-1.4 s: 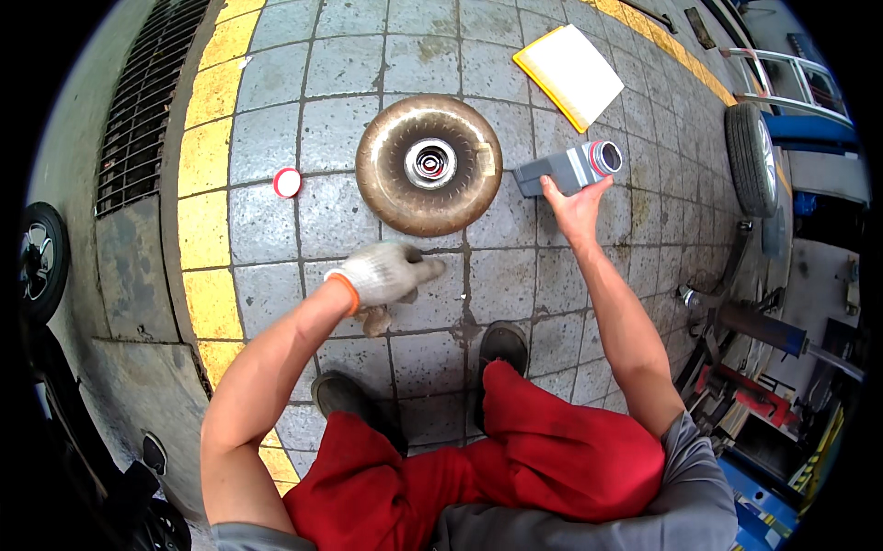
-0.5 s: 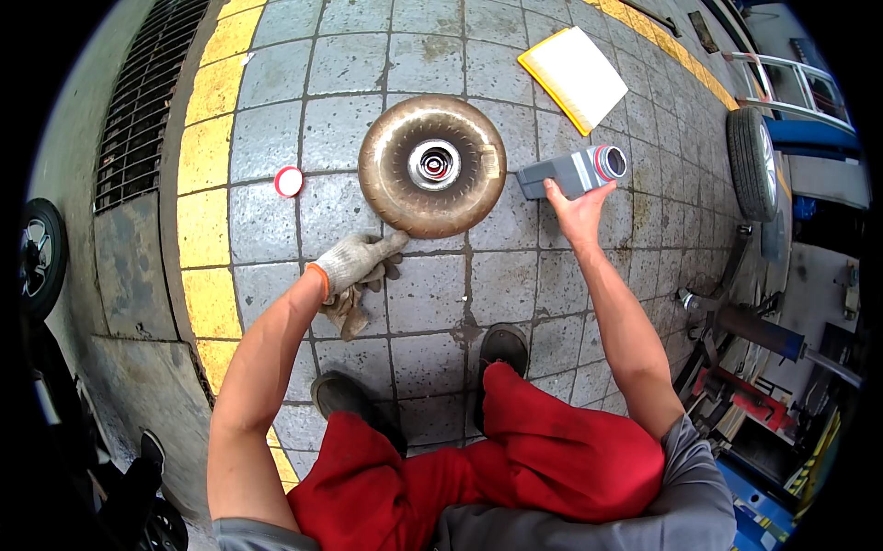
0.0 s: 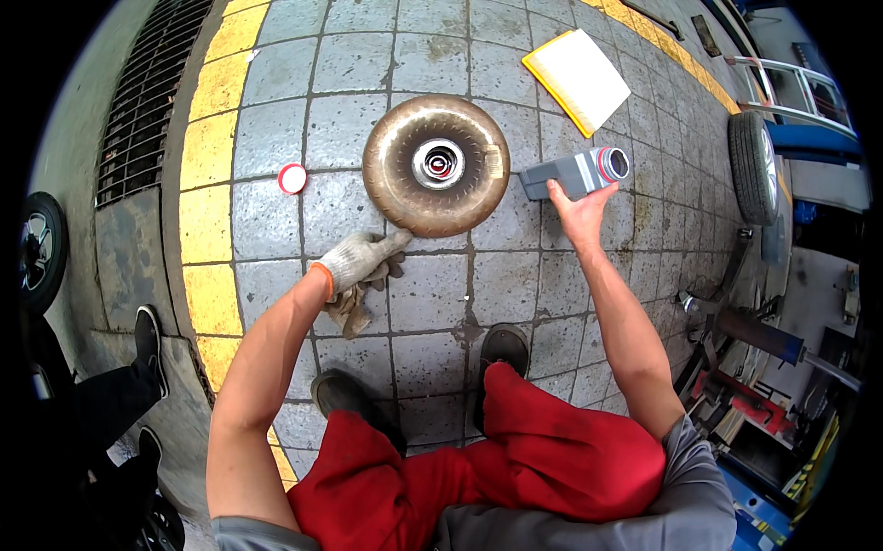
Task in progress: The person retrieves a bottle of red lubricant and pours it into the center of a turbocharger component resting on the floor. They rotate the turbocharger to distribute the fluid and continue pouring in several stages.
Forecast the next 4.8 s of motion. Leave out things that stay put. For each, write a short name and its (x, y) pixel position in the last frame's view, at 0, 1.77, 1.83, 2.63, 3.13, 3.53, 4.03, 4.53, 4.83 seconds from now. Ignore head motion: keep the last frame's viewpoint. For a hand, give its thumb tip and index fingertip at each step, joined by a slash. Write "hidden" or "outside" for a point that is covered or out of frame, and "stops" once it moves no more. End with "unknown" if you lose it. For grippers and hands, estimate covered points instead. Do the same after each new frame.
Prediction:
gray lubricant bottle with red neck ring: (575, 174) (577, 174) (574, 173) (577, 173) (577, 174) (577, 174) (572, 172) (538, 177) (519, 182)
dirty loose work glove used as a rag: (349, 309) (458, 303) (395, 278) (496, 368) (483, 370) (481, 376) (429, 288) (348, 304) (348, 304)
left hand: (408, 234)/(398, 259) (479, 309)/(450, 302) (496, 331)/(473, 319) (248, 472)/(261, 474) (263, 486)/(268, 480) (236, 427)/(226, 428) (440, 288)/(419, 281) (413, 228)/(394, 239) (410, 224)/(393, 239)
right hand: (548, 180)/(601, 167) (551, 180)/(607, 166) (549, 180)/(605, 166) (555, 180)/(608, 168) (552, 180)/(604, 168) (551, 180)/(607, 166) (548, 190)/(597, 154) (536, 217)/(554, 139) (530, 221)/(529, 142)

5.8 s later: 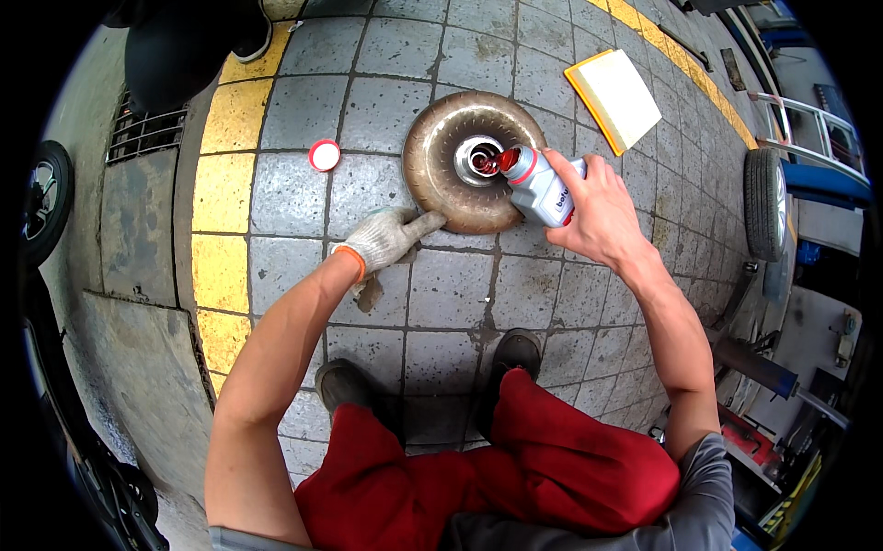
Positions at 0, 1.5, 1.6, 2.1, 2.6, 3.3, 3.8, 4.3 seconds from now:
gray lubricant bottle with red neck ring: (541, 187) (577, 173) (592, 169) (616, 181) (617, 191) stops
right hand: (561, 226)/(549, 152) (564, 209)/(605, 134) (574, 197)/(623, 140) (596, 187)/(644, 173) (594, 194)/(645, 187) stops

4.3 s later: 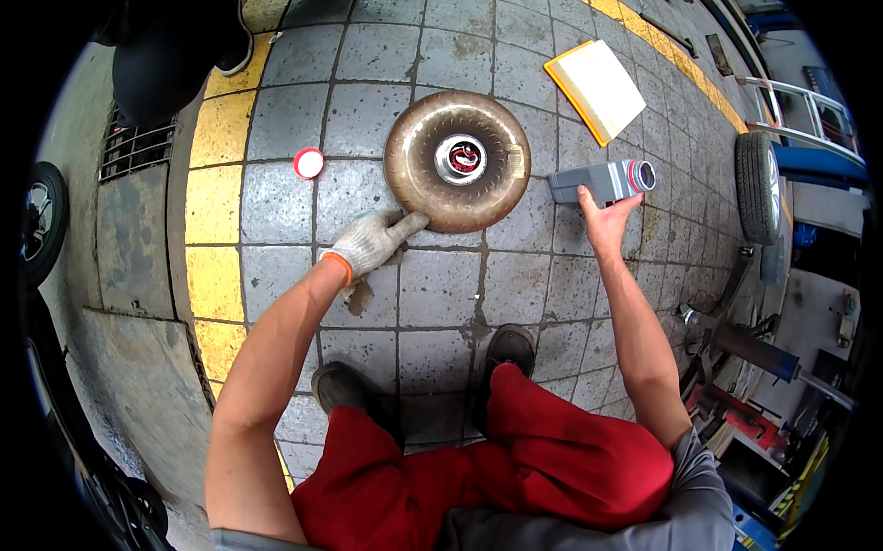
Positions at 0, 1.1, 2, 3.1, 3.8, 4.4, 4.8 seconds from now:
left hand: (428, 216)/(403, 225) (420, 209)/(396, 218) (392, 169)/(376, 181) (403, 160)/(382, 182) (408, 153)/(386, 172) (409, 154)/(386, 172) (408, 161)/(380, 168)
right hand: (579, 186)/(632, 176) (575, 189)/(632, 178) (507, 175)/(516, 173) (513, 169)/(503, 165) (514, 172)/(502, 169) (513, 173)/(503, 177) (515, 177)/(504, 181)

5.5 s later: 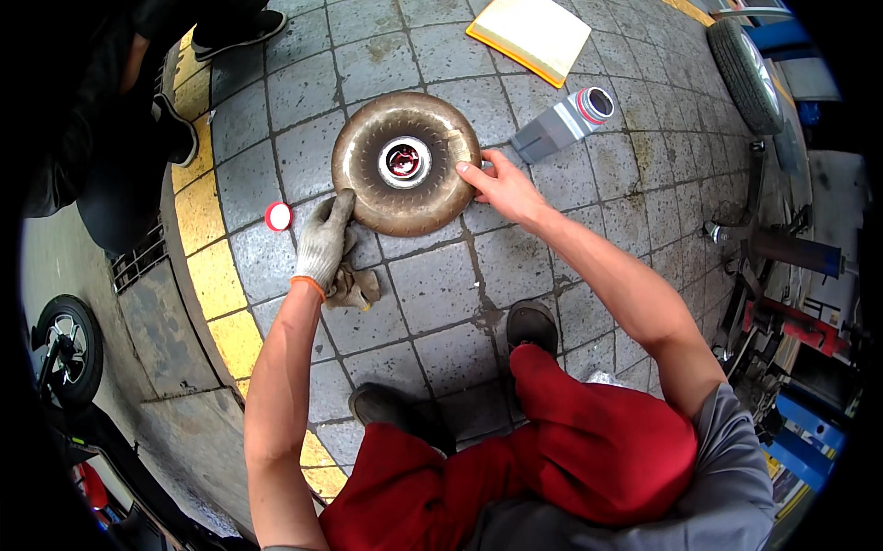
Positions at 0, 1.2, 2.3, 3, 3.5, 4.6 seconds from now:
left hand: (350, 191)/(348, 203) (349, 175)/(345, 198) (349, 187)/(341, 195) (349, 186)/(343, 197) (345, 165)/(342, 183) (347, 191)/(345, 200)
right hand: (459, 164)/(479, 157) (461, 142)/(473, 149) (462, 168)/(476, 168) (462, 171)/(479, 167) (462, 180)/(475, 183) (465, 149)/(474, 135)

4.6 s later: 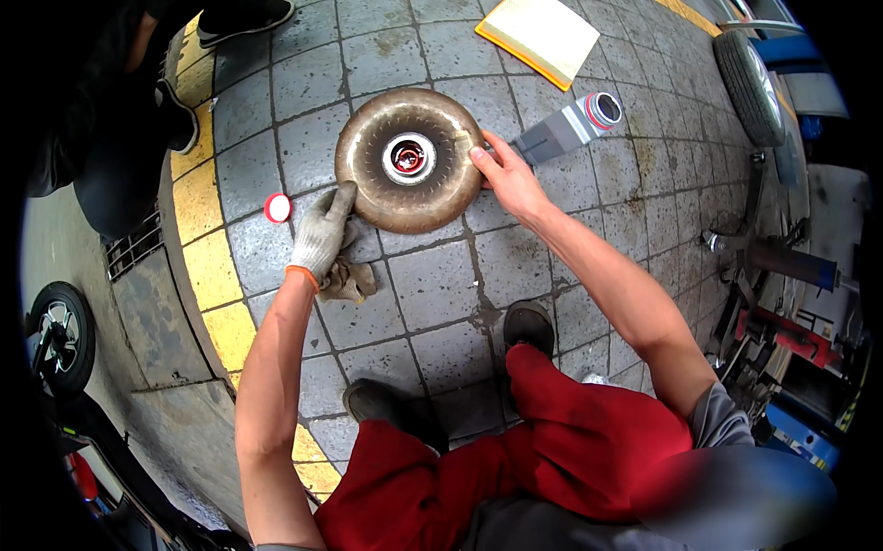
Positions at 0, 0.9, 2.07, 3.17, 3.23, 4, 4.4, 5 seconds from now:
left hand: (350, 184)/(347, 193) (365, 174)/(343, 188) (364, 174)/(344, 189) (363, 174)/(344, 191) (363, 174)/(344, 191) (363, 173)/(346, 191) (364, 173)/(346, 191) (358, 178)/(342, 189)

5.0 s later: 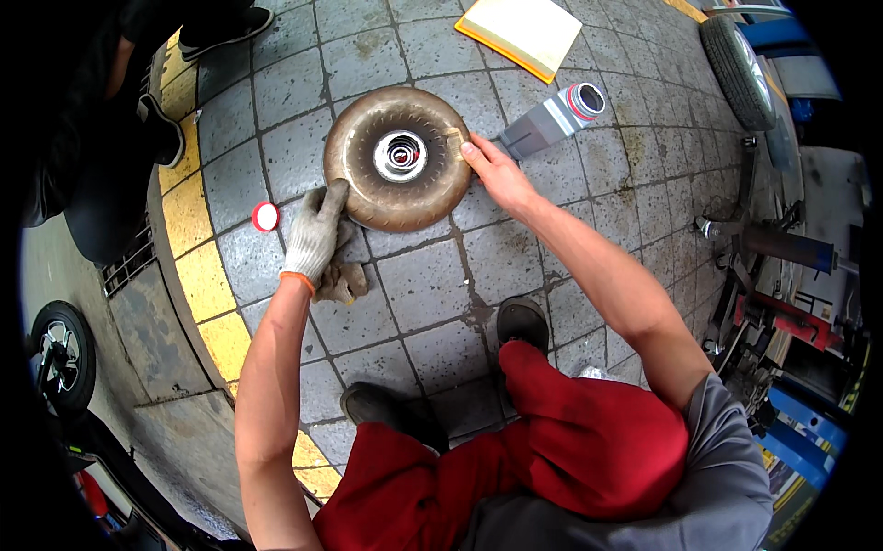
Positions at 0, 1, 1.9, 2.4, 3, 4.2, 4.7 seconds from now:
left hand: (341, 183)/(328, 195) (336, 188)/(332, 196) (353, 178)/(338, 192) (334, 190)/(332, 195) (324, 172)/(330, 210) (339, 192)/(331, 199) (340, 190)/(328, 194)
right hand: (462, 142)/(469, 134) (455, 144)/(464, 134) (470, 139)/(477, 136) (453, 142)/(468, 131) (453, 122)/(444, 120) (535, 167)/(588, 148) (532, 138)/(586, 92)

